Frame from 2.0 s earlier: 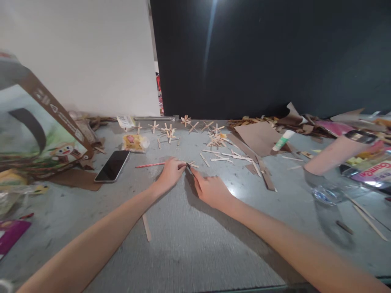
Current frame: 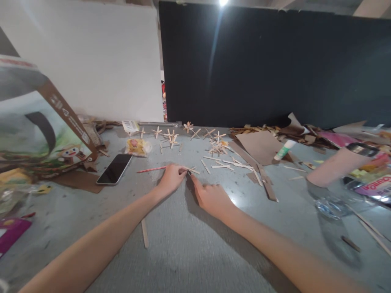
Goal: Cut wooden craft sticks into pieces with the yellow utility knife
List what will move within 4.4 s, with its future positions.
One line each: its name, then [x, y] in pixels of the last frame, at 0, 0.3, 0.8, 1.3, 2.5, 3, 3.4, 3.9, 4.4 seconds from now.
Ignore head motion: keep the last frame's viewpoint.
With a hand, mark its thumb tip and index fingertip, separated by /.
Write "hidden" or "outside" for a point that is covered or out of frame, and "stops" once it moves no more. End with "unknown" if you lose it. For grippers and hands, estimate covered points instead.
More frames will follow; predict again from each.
yellow utility knife: [192, 177] [200, 174] [210, 166] [213, 168] [211, 170] [212, 172] [214, 170] [215, 169] [212, 171]
wooden craft stick: [190, 169] [187, 167] [193, 167] [201, 177] [200, 176] [199, 176] [199, 175] [202, 174] [202, 179]
left hand: [186, 173]/[191, 173] [186, 169]/[186, 170] [190, 170]/[189, 171] [199, 181]/[200, 181] [201, 178]/[197, 183] [200, 173]/[196, 179] [195, 168]/[195, 178] [200, 173]/[195, 178] [205, 187]/[199, 190]
right hand: [200, 192]/[192, 175] [203, 185]/[198, 170] [207, 171]/[205, 168] [205, 172]/[207, 180] [203, 173]/[205, 181] [203, 174]/[206, 181] [206, 173]/[209, 180] [205, 173]/[208, 178] [204, 174]/[206, 178]

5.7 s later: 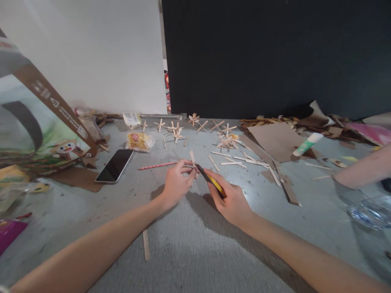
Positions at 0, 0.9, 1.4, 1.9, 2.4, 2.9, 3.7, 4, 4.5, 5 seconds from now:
right hand: [211, 185]/[203, 172] [211, 185]/[203, 172] [210, 181]/[205, 171] [211, 182]/[205, 171] [210, 183]/[205, 172] [209, 181]/[205, 172] [212, 177]/[204, 170] [211, 178]/[205, 169] [210, 180]/[205, 170] [209, 181]/[204, 172]

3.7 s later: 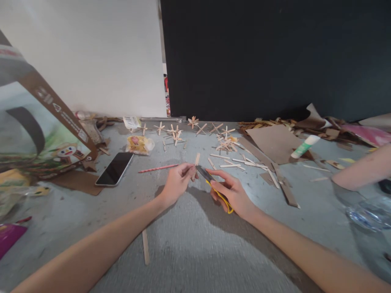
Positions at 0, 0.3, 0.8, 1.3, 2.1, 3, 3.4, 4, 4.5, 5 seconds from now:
yellow utility knife: [216, 190] [215, 188] [213, 186] [214, 183] [213, 189] [214, 190] [215, 184] [219, 175] [213, 188] [213, 183]
wooden craft stick: [197, 161] [196, 160] [195, 161] [197, 163] [196, 161] [196, 162] [196, 162] [200, 165] [204, 167] [209, 170]
left hand: [197, 166]/[195, 176] [199, 170]/[197, 169] [198, 170]/[197, 171] [198, 172]/[199, 173] [199, 169]/[197, 173] [199, 168]/[197, 176] [199, 168]/[198, 176] [203, 175]/[201, 173] [205, 188]/[204, 175] [208, 186]/[208, 178]
right hand: [211, 180]/[204, 173] [210, 180]/[205, 172] [209, 182]/[205, 173] [209, 184]/[204, 175] [208, 182]/[205, 176] [207, 182]/[204, 176] [209, 184]/[204, 174] [216, 178]/[211, 169] [213, 185]/[199, 172] [212, 181]/[206, 180]

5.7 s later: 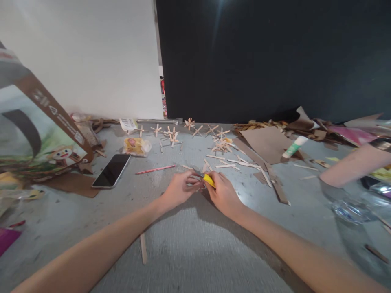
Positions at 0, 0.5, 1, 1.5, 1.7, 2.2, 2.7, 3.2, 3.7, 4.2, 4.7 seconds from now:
yellow utility knife: [209, 181] [220, 172] [219, 171] [213, 178] [210, 183] [207, 182] [205, 182] [204, 181] [205, 180] [210, 177] hidden
wooden craft stick: [202, 170] [199, 170] [200, 174] [189, 165] [188, 165] [188, 165] [188, 165] [187, 165] [188, 166] [182, 164] [179, 161]
left hand: [205, 184]/[201, 182] [202, 177]/[198, 175] [202, 175]/[201, 178] [198, 171]/[195, 174] [196, 173]/[194, 170] [196, 174]/[195, 170] [196, 176]/[194, 171] [196, 174]/[192, 171] [195, 176]/[194, 170] [190, 169]/[186, 165] [188, 165]/[183, 169]
right hand: [205, 180]/[204, 180] [212, 172]/[214, 166] [209, 174]/[211, 181] [210, 182]/[207, 172] [210, 186]/[201, 174] [209, 186]/[199, 174] [207, 187]/[198, 175] [207, 187]/[199, 176] [207, 187]/[199, 177] [211, 182]/[203, 169] [210, 169]/[206, 165]

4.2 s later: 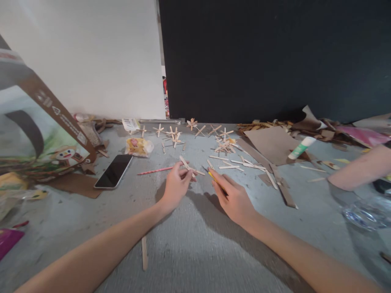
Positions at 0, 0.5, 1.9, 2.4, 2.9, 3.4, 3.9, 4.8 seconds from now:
yellow utility knife: [214, 178] hidden [234, 180] stops
wooden craft stick: [185, 164] [182, 161] [191, 166] [193, 169] [192, 169] hidden hidden hidden
left hand: [193, 170]/[189, 166] [191, 166]/[186, 169] [195, 177]/[197, 176] [192, 179]/[196, 180] [192, 178]/[197, 178] [194, 186]/[192, 162] [203, 184]/[194, 162] [210, 210]/[201, 154]
right hand: [215, 184]/[207, 170] [213, 170]/[209, 166] [198, 177]/[194, 180] [198, 177]/[198, 185] [200, 174]/[197, 178] [191, 187]/[185, 181] [194, 180]/[194, 186] [202, 203]/[202, 214]

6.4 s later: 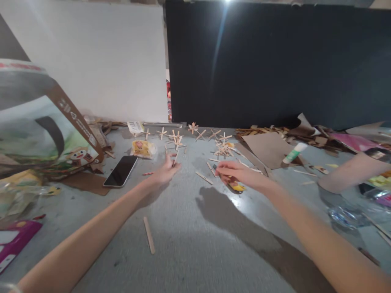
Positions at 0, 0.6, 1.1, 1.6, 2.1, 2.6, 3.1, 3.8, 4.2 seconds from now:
yellow utility knife: [233, 184] [226, 169] [227, 178] [230, 188] [227, 194] [227, 195] [228, 194] [234, 191] [235, 190]
wooden craft stick: [175, 158] [195, 173] [198, 191] [203, 198] [204, 201] [202, 200] [201, 199] [198, 196] [201, 192]
left hand: [183, 164]/[180, 157] [195, 179]/[190, 181] [192, 191]/[191, 197] [195, 194]/[197, 198] [195, 195]/[195, 198] [195, 195]/[195, 198] [197, 200]/[198, 202] [195, 192]/[198, 194] [198, 199]/[204, 196]
right hand: [216, 171]/[220, 178] [229, 175]/[223, 164] [220, 178]/[224, 174] [218, 184]/[214, 179] [212, 195]/[206, 194] [212, 196]/[205, 197] [212, 191]/[208, 195] [217, 185]/[213, 187] [216, 186]/[213, 191]

